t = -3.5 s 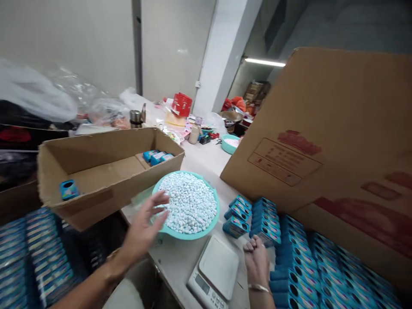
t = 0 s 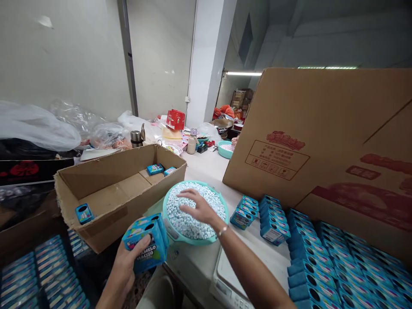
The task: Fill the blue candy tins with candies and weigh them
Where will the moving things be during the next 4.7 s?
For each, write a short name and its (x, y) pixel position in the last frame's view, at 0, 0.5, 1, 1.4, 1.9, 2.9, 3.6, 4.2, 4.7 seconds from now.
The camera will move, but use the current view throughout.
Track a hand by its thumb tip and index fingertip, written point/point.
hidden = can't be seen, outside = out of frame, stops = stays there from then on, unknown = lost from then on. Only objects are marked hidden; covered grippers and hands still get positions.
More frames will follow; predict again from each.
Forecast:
blue candy tin: (143, 232) (170, 191) (192, 196) (195, 185) (194, 183) (193, 182) (190, 182) (188, 188) (195, 201)
blue candy tin: (148, 246) (173, 198) (193, 203) (192, 191) (192, 188) (192, 188) (189, 188) (186, 195) (195, 209)
left hand: (151, 234)/(147, 222) (173, 206)/(175, 193) (193, 209)/(191, 193) (196, 198)/(190, 184) (196, 194)/(190, 180) (198, 192)/(190, 179) (195, 194)/(189, 179) (191, 201)/(187, 183) (191, 215)/(194, 201)
right hand: (179, 211)/(175, 199) (182, 190)/(177, 190) (194, 188)/(192, 190) (200, 177)/(199, 177) (199, 173)/(200, 173) (199, 166)/(196, 171) (200, 166)/(192, 174) (205, 173)/(193, 171) (200, 193)/(197, 193)

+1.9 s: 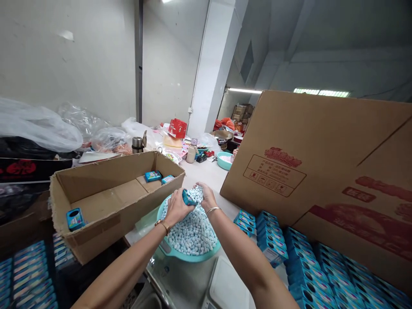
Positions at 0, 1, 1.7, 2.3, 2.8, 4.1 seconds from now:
blue candy tin: (191, 194) (190, 193) (187, 192) (185, 199) (191, 212) (192, 195)
blue candy tin: (189, 199) (188, 199) (186, 198) (182, 206) (189, 221) (190, 201)
left hand: (193, 206)/(187, 191) (194, 204)/(187, 189) (191, 205)/(186, 190) (186, 212)/(184, 194) (186, 228)/(189, 213) (194, 208)/(191, 193)
right hand: (197, 184)/(197, 184) (197, 176)/(194, 182) (198, 177)/(189, 185) (203, 185)/(190, 181) (196, 205)/(193, 205) (203, 185)/(198, 187)

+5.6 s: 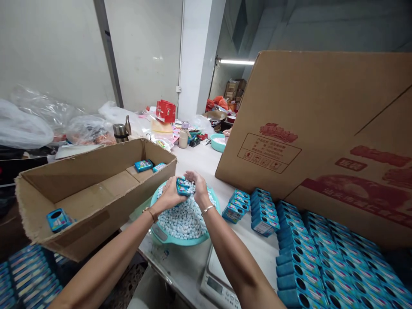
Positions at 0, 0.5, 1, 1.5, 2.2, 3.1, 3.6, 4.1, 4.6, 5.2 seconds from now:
blue candy tin: (184, 183) (180, 180) (180, 182) (220, 235) (229, 252) (229, 252) (229, 252) (237, 249) stops
blue candy tin: (183, 191) (180, 191) (180, 192) (220, 255) (212, 265) (188, 261) (194, 256) stops
handful of white and blue candies: hidden hidden hidden hidden hidden hidden (233, 198) (260, 239) (255, 240) (263, 240)
left hand: (186, 196)/(183, 179) (188, 196)/(181, 179) (189, 196)/(180, 179) (231, 271)/(221, 225) (220, 275)/(219, 244) (193, 272)/(185, 248) (213, 271)/(211, 243) (246, 256)/(246, 241) (247, 256)/(247, 243) (243, 254)/(238, 233)
right hand: (194, 171)/(187, 172) (192, 167)/(184, 172) (188, 168)/(181, 171) (263, 213)/(257, 212) (271, 238)/(266, 237) (189, 193)/(192, 196) (231, 184)/(232, 189) (265, 224)/(263, 229) (261, 225)/(258, 231) (266, 227)/(267, 233)

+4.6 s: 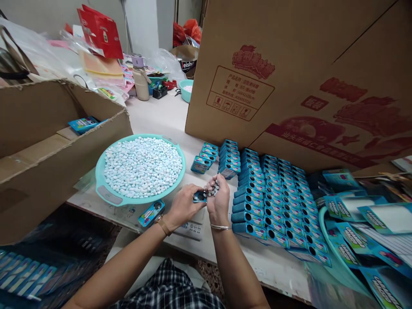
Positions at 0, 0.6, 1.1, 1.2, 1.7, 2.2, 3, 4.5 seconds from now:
handful of white and blue candies: (212, 188) (220, 186) (230, 189) (227, 190) (226, 196) (225, 202) (219, 201) (229, 205)
left hand: (205, 202)/(206, 191) (200, 202)/(198, 184) (180, 196)/(179, 184) (181, 197)/(180, 185) (181, 201)/(181, 188) (190, 206)/(193, 185) (196, 201)/(202, 193) (186, 199)/(180, 175)
right hand: (218, 174)/(216, 180) (224, 175)/(224, 180) (237, 176)/(230, 181) (230, 178)/(223, 182) (205, 187)/(203, 193) (228, 186)/(226, 190) (222, 188)/(222, 192) (230, 193)/(228, 195)

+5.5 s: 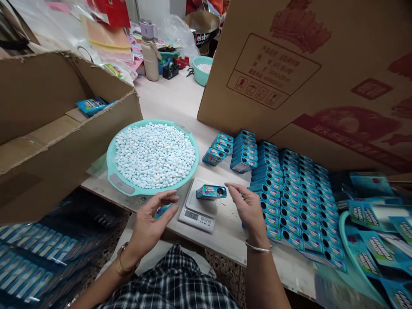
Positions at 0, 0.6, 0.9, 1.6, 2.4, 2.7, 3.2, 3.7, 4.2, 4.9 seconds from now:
blue candy tin: (211, 192) (211, 192) (212, 191) (210, 191) (210, 161) stops
blue candy tin: (162, 210) (162, 210) (162, 210) (162, 210) (162, 210) (162, 210) (185, 207) (211, 193) stops
handful of white and blue candies: hidden (250, 207) (250, 211) (250, 211) (250, 212) (239, 204) (239, 205) (249, 202) (243, 197) hidden
left hand: (175, 206)/(175, 193) (206, 197)/(208, 177) (220, 200)/(225, 180) (215, 199)/(219, 179) (217, 164)/(220, 139) (164, 213)/(150, 196) (183, 212)/(185, 199) (188, 197)/(184, 175) (175, 203)/(168, 182) (214, 201)/(219, 180)
right hand: (230, 188)/(226, 186) (253, 192)/(255, 196) (249, 195)/(248, 193) (252, 189)/(244, 178) (251, 196)/(245, 194) (239, 189)/(240, 191) (239, 191)/(242, 193) (252, 192)/(254, 192) (247, 188)/(248, 187) (239, 183)/(231, 179)

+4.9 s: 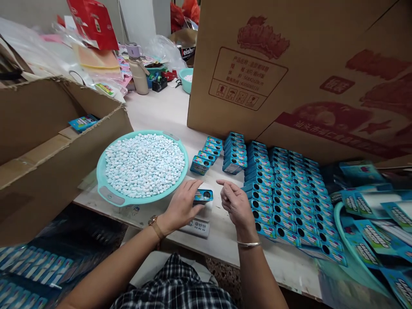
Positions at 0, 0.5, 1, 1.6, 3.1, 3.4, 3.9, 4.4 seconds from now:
blue candy tin: (202, 197) (201, 197) (215, 199) (213, 197) (200, 201) (200, 201) (201, 172) (207, 154)
handful of white and blue candies: hidden hidden (225, 199) (221, 202) (233, 204) (236, 200) (243, 206) (239, 205)
left hand: (204, 205)/(207, 182) (201, 201)/(201, 189) (212, 203)/(221, 197) (207, 199)/(215, 195) (170, 209)/(170, 198) (197, 208)/(203, 187) (202, 166)/(206, 164) (210, 158)/(213, 149)
right hand: (225, 184)/(219, 181) (227, 182)/(224, 181) (228, 186)/(227, 187) (225, 190)/(224, 189) (230, 188)/(229, 185) (234, 187)/(233, 186) (241, 192)/(240, 191) (238, 193)/(237, 191)

